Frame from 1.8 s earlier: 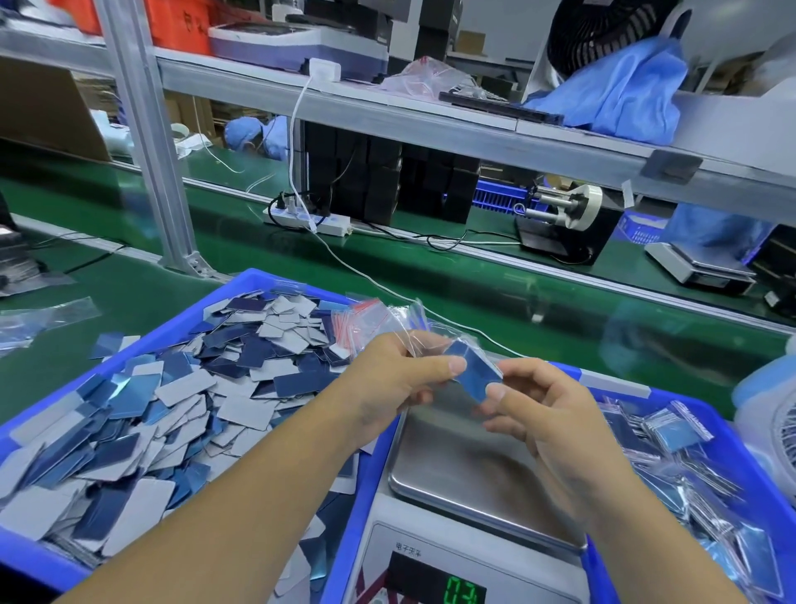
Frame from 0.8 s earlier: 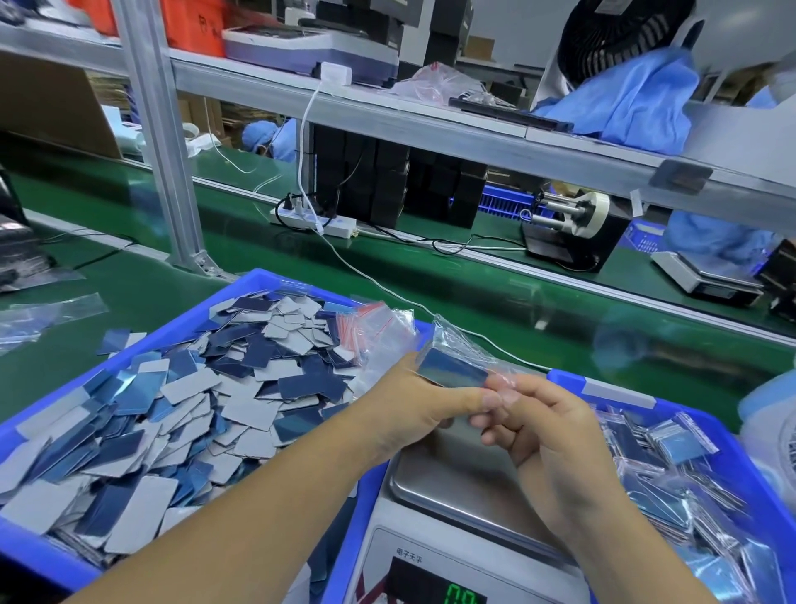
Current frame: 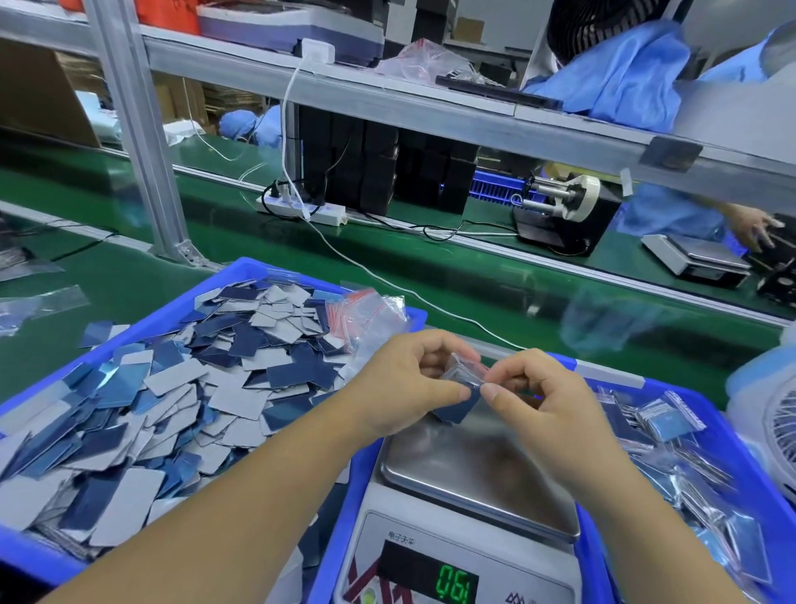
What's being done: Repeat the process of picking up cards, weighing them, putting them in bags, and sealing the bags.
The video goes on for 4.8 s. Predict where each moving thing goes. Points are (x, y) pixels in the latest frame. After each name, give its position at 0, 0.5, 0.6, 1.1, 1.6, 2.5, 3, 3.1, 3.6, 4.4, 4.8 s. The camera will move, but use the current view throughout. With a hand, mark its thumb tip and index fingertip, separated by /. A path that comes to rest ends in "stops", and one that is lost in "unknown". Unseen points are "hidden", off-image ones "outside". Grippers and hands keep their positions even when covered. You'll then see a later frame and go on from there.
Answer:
clear zip bag of blue cards: (460, 391) (478, 404) (475, 404) (472, 413) (470, 417) (472, 412) (472, 412) (472, 412) (474, 410) (465, 413) (465, 416)
left hand: (462, 393)/(476, 364) (467, 372)/(470, 371) (465, 369)/(465, 370) (471, 376)/(469, 378) (475, 385)/(478, 388) (464, 377)/(466, 381) (463, 379)/(465, 376) (462, 377)/(463, 374) (458, 372)/(460, 374) (471, 391)/(472, 387) (474, 392)/(473, 390)
right hand: (480, 389)/(483, 384) (499, 378)/(516, 363) (498, 378)/(524, 367) (489, 385)/(519, 383) (485, 391)/(501, 391) (496, 390)/(513, 385) (504, 396)/(513, 381) (504, 394)/(513, 381) (500, 390)/(513, 378) (484, 396)/(503, 384) (485, 394)/(507, 377)

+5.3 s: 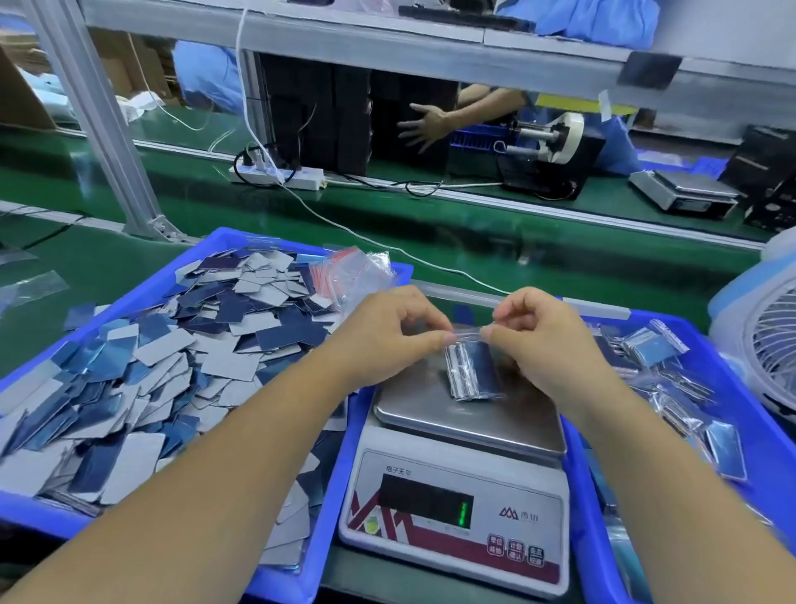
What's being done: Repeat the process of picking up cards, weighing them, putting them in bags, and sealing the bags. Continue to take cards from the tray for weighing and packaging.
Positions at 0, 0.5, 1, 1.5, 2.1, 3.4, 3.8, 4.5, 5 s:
clear zip bag of blue cards: (471, 367) (467, 364) (467, 364) (461, 352) (562, 321) (597, 391) stops
bunch of blue and white cards: hidden hidden hidden hidden hidden hidden hidden (248, 443) (248, 467)
left hand: (454, 334)/(453, 334) (420, 293)/(425, 300) (417, 298)/(406, 319) (418, 304)/(404, 326) (402, 301)/(398, 324) (312, 267)/(306, 304) (311, 263)/(303, 298) (311, 265)/(301, 306) (314, 273)/(305, 309)
right hand: (481, 329)/(496, 322) (478, 326)/(488, 319) (474, 327)/(486, 320) (427, 360)/(455, 317) (554, 331)/(552, 322) (326, 364)/(336, 364) (243, 412)/(297, 376) (213, 481)/(249, 418) (240, 487)/(259, 456)

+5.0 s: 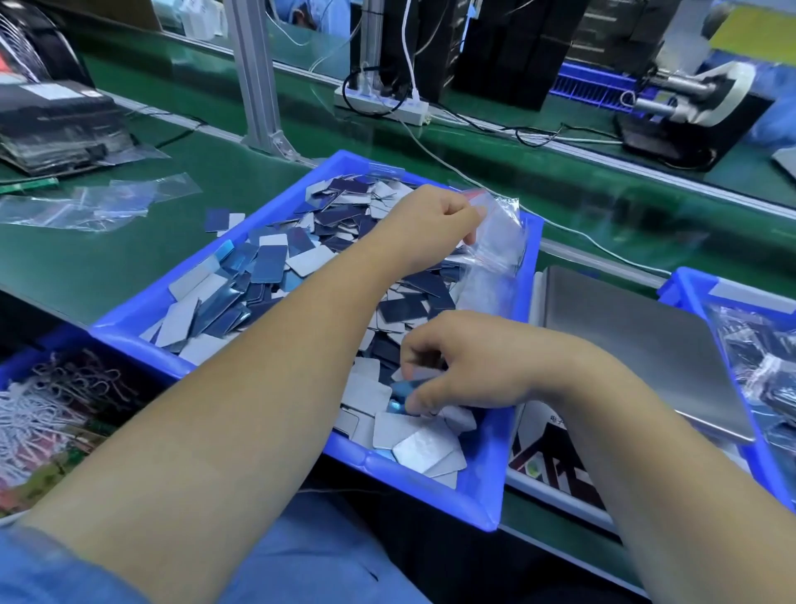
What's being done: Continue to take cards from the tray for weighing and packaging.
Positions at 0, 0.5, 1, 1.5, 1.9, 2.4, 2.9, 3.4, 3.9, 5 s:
bunch of blue and white cards: (412, 390) (426, 380) (439, 363) (429, 434) (424, 432) (420, 425) (447, 333) (668, 319) (674, 347) (696, 348)
left hand: (476, 207)/(464, 244) (478, 211)/(464, 246) (479, 216)/(466, 249) (480, 217)/(467, 251) (481, 220)/(465, 254) (479, 219)/(464, 252) (471, 213)/(460, 247) (496, 250)/(482, 279) (494, 269)/(486, 286) (469, 401)/(453, 359)
right hand: (405, 407)/(422, 381) (410, 393)/(400, 375) (421, 375)/(419, 360) (424, 471)/(399, 363) (424, 480)/(408, 389) (398, 451)/(403, 398) (426, 338)/(441, 322) (613, 310)/(624, 283) (633, 332)/(650, 336) (632, 295)/(627, 301)

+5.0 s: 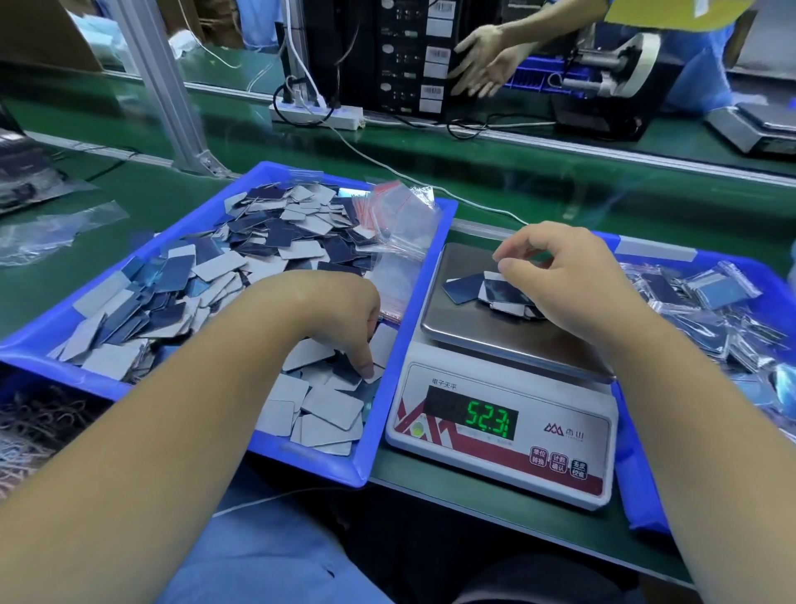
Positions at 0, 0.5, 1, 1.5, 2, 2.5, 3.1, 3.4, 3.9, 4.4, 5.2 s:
bunch of blue and white cards: (500, 294) (500, 294) (500, 294) (500, 294) (500, 294) (500, 294) (500, 294) (500, 294) (500, 294) (520, 284) (514, 275)
small handful of blue and white cards: hidden (366, 365) (510, 265) (517, 297) hidden hidden hidden hidden hidden hidden hidden
white and dark blue card: hidden hidden (379, 351) (379, 351) (379, 356) (378, 342) (510, 283) (515, 284) hidden hidden hidden
left hand: (372, 378)/(358, 341) (376, 379)/(368, 337) (521, 282)/(521, 263) (462, 267)/(470, 267) (387, 360)/(353, 349) (378, 343)/(360, 330) (510, 273)/(504, 273) (512, 252)/(498, 265) (506, 280)/(488, 245) (482, 308)/(488, 267) (468, 244)/(457, 238)
right hand: (503, 259)/(495, 264) (507, 257)/(500, 266) (560, 227)/(551, 234) (557, 235)/(549, 247) (551, 240)/(543, 253) (550, 241)/(541, 253) (555, 239)/(546, 250) (548, 242)/(540, 253) (523, 279)/(540, 267) (512, 312)/(520, 281) (507, 311)/(517, 284)

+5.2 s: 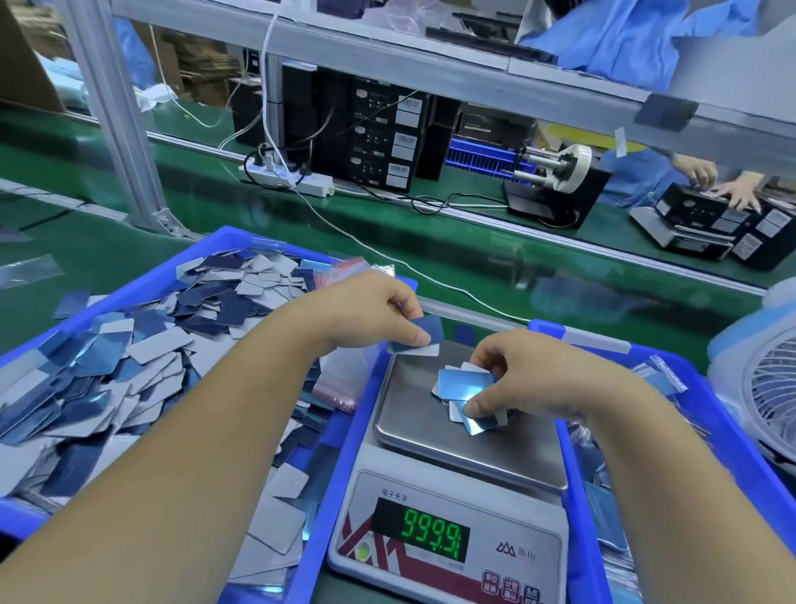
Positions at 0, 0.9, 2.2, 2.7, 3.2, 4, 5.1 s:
bunch of blue and white cards: (468, 395) (476, 398) (484, 345) (488, 353) (463, 356) stops
left hand: (425, 340)/(415, 334) (466, 415)/(461, 361) (465, 369)/(451, 359) (474, 346)/(476, 326) (442, 322)/(445, 326) (459, 323)/(476, 312) (449, 358)/(477, 335)
right hand: (462, 411)/(472, 383) (465, 422)/(474, 380) (463, 373)/(472, 357) (461, 378)/(467, 361) (452, 378)/(463, 360) (457, 372)/(464, 360) (471, 365)/(479, 332)

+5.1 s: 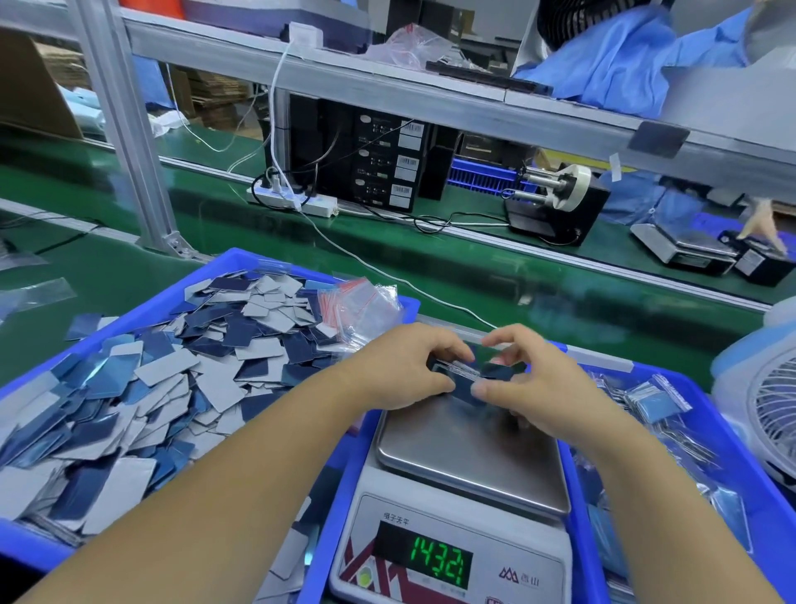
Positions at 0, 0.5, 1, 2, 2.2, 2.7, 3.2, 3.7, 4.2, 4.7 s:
bunch of blue and white cards: (463, 379) (462, 376) (463, 375) (481, 368) (483, 380) (482, 349) (458, 366) (470, 354) (445, 379) (455, 378)
left hand: (450, 378)/(477, 354) (446, 374)/(468, 348) (450, 375)/(465, 362) (458, 382)/(497, 316) (460, 401)/(501, 335) (492, 348)/(485, 334) (466, 354)/(466, 323) (485, 349)/(490, 331) (449, 396)/(476, 357) (377, 314)/(374, 327)
right hand: (471, 384)/(479, 352) (504, 340)/(499, 344) (486, 349)/(492, 380) (473, 384)/(450, 363) (469, 398)/(445, 371) (471, 358)/(465, 343) (432, 413)/(447, 314) (437, 393)/(449, 325) (445, 406)/(431, 349) (458, 390)/(460, 374)

